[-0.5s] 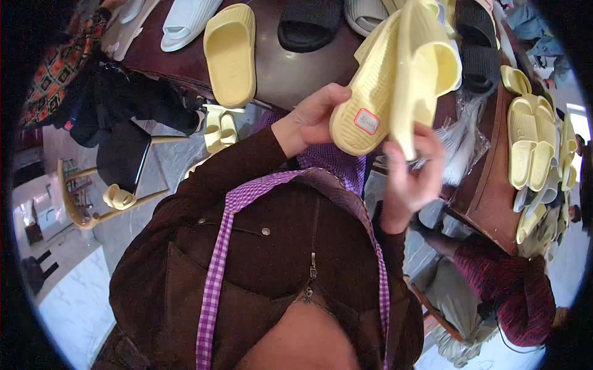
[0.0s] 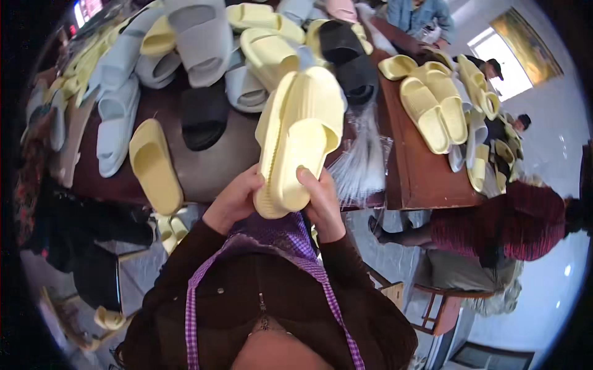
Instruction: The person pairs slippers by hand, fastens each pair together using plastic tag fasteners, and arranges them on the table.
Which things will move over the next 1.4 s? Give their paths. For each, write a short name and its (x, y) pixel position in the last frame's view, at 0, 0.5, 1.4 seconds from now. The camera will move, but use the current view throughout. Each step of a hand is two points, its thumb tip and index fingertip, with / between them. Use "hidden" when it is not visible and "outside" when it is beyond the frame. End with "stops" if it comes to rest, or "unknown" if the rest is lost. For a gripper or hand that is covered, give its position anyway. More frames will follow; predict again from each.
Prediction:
pale yellow slipper: (309, 134) (424, 130) (424, 136)
left hand: (267, 179)/(283, 160) (236, 187)/(238, 173) (146, 176)/(140, 164)
right hand: (306, 167)/(302, 153) (437, 155)/(446, 138) (442, 145)/(448, 131)

